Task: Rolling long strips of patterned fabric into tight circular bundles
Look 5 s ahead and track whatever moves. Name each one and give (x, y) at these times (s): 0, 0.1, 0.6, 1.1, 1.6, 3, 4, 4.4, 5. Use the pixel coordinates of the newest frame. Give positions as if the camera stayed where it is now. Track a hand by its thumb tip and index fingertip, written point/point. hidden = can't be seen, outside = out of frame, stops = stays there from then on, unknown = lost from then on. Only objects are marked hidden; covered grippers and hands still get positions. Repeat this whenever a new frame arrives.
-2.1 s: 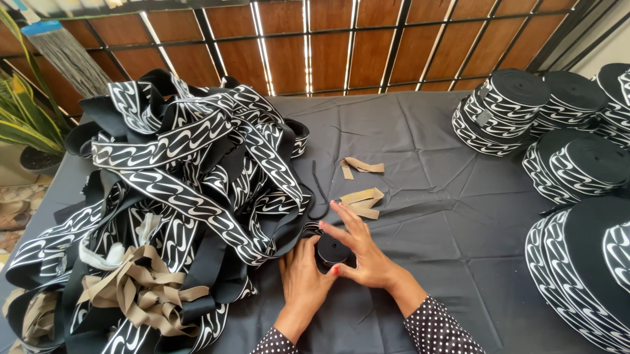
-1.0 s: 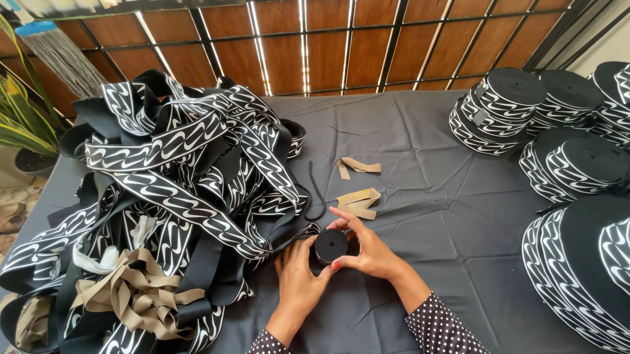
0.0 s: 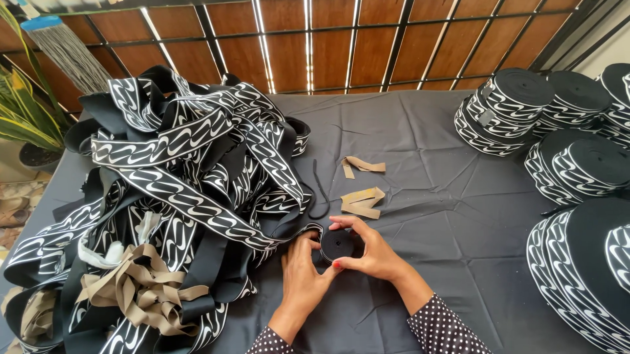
left hand: (342, 263)/(319, 249) (344, 265)/(321, 253) (341, 269)/(320, 246) (336, 266)/(317, 245) (338, 264)/(317, 246) (337, 264)/(315, 242) (334, 268)/(305, 235) (322, 274)/(306, 229) (338, 269)/(321, 237)
right hand: (335, 264)/(331, 219) (341, 264)/(332, 220) (341, 265)/(332, 210) (328, 259)/(319, 234) (329, 261)/(330, 218) (327, 265)/(330, 217) (321, 273)/(328, 219) (334, 266)/(334, 215) (338, 267)/(340, 202)

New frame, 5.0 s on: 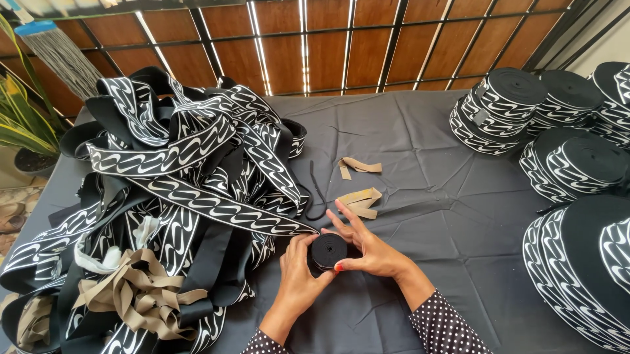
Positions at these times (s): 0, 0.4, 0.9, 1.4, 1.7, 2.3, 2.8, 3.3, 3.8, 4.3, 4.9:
small roll of black-and-white patterned strip: (329, 252) (322, 247) (319, 249) (323, 248) (327, 250) (332, 252) (327, 249) (327, 251) (320, 251) (322, 246) (379, 266)
left hand: (336, 270)/(318, 238) (336, 262)/(308, 240) (328, 266)/(305, 236) (320, 267)/(305, 241) (334, 269)/(311, 250) (340, 271)/(313, 241) (328, 268)/(302, 238) (327, 269)/(310, 239) (329, 267)/(293, 233) (334, 262)/(292, 234) (198, 241)/(247, 205)
right hand: (336, 268)/(337, 203) (333, 259)/(335, 210) (318, 264)/(306, 240) (317, 266)/(323, 216) (327, 268)/(326, 217) (339, 270)/(336, 212) (315, 271)/(324, 218) (328, 268)/(322, 225) (322, 265)/(303, 250) (318, 276)/(325, 215) (398, 272)/(352, 219)

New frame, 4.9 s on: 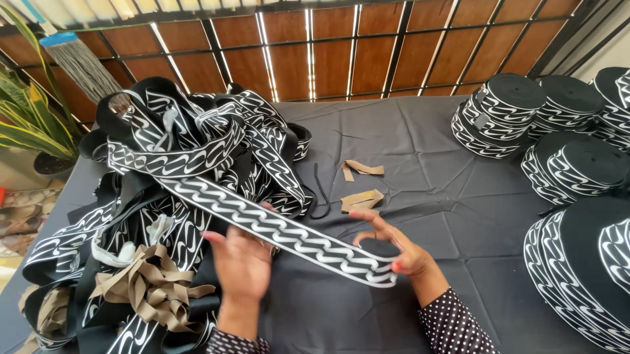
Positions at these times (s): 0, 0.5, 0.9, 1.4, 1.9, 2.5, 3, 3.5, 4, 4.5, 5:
small roll of black-and-white patterned strip: (378, 262) (357, 252) (379, 238) (397, 221) (411, 252) (393, 269) (380, 265) (375, 252) (372, 237) (378, 238) (370, 241)
tangled loose black-and-white patterned strip: (199, 195) (212, 188) (224, 202) (233, 201) (227, 206) (228, 189) (230, 183) (220, 178) (209, 192) (219, 186) (228, 181)
left hand: (207, 234)/(253, 203) (317, 264)/(322, 266) (333, 254)/(360, 268) (231, 254)/(252, 255) (272, 236)/(272, 228) (294, 174)/(294, 169) (217, 101)/(226, 100) (60, 49)/(69, 18) (283, 277)/(273, 197) (230, 195)/(264, 179) (261, 202)/(267, 174)
right hand: (396, 266)/(353, 217) (362, 257)/(340, 216) (364, 225)/(352, 209) (417, 217)/(385, 197) (433, 241)/(389, 232) (416, 267)/(367, 253) (395, 263)/(359, 251) (388, 247)/(358, 236) (384, 233)/(360, 218) (392, 233)/(364, 219) (379, 240)/(357, 224)

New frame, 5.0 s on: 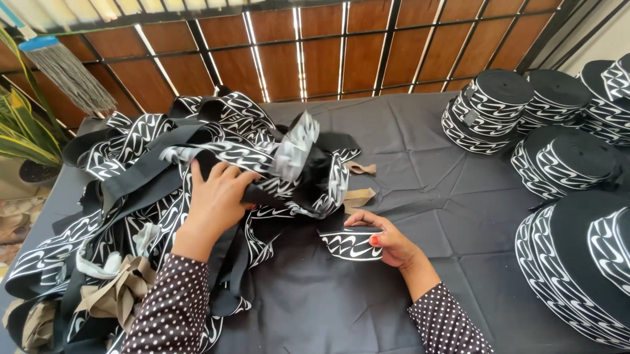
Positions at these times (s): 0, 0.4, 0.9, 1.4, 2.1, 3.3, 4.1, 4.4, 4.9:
small roll of black-and-white patterned strip: (361, 243) (359, 242) (351, 257) (328, 254) (328, 255) (323, 256) (320, 257) stops
tangled loose black-and-white patterned strip: (217, 187) (203, 199) stops
left hand: (249, 208)/(255, 179) (263, 227)/(265, 200) (327, 267)/(323, 263) (297, 275)/(290, 277) (319, 278)/(307, 254) (321, 274)/(309, 248) (326, 280)/(310, 238) (331, 277)/(307, 246) (330, 288)/(308, 241)
right hand: (370, 242)/(348, 226) (367, 239)/(346, 222) (354, 262)/(337, 238) (322, 276)/(318, 238) (320, 277)/(317, 238) (332, 278)/(324, 235) (334, 269)/(323, 234) (334, 266)/(327, 240) (329, 273)/(328, 238)

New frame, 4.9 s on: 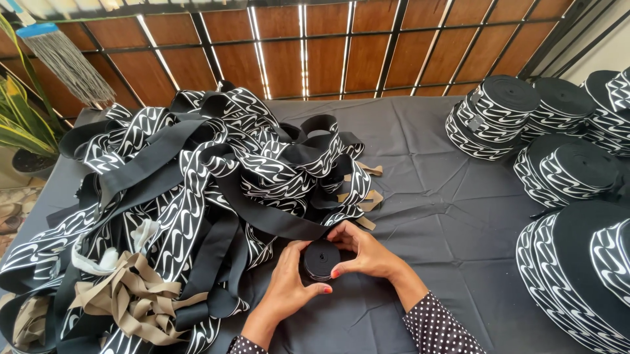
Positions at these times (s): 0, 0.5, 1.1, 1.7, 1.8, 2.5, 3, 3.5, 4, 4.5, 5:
left hand: (331, 290)/(310, 242) (328, 288)/(314, 250) (330, 291)/(313, 257) (331, 283)/(309, 249) (330, 282)/(308, 249) (327, 277)/(307, 243) (324, 278)/(297, 235) (329, 274)/(305, 241) (318, 281)/(308, 246) (325, 279)/(304, 247) (328, 281)/(307, 243)
right hand: (331, 276)/(330, 240) (346, 234)/(345, 200) (351, 228)/(356, 208) (373, 213)/(384, 197) (375, 223)/(384, 190) (326, 274)/(325, 233) (307, 284)/(302, 240) (318, 279)/(326, 221) (334, 266)/(329, 220) (331, 262)/(327, 223) (322, 279)/(323, 225)

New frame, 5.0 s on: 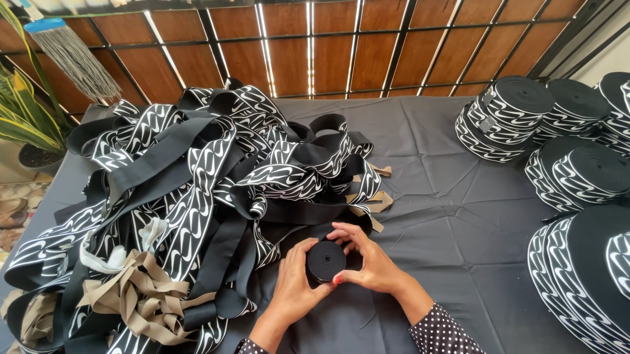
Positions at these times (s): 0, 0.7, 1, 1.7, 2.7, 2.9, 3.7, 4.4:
small roll of black-and-white patterned strip: (326, 263) (325, 264) (328, 264) (324, 266) (346, 227) (361, 216) (359, 233) (313, 215)
left hand: (338, 282)/(317, 244) (341, 290)/(315, 248) (337, 286)/(318, 244) (331, 279)/(316, 245) (261, 301)/(290, 248) (306, 302)/(306, 272) (332, 258)/(312, 220) (323, 218)/(300, 188)
right hand: (333, 280)/(333, 225) (334, 281)/(337, 230) (346, 266)/(339, 227) (358, 274)/(341, 223) (343, 251)/(349, 221) (349, 233)/(370, 203) (351, 251)/(372, 218) (370, 224)/(393, 200)

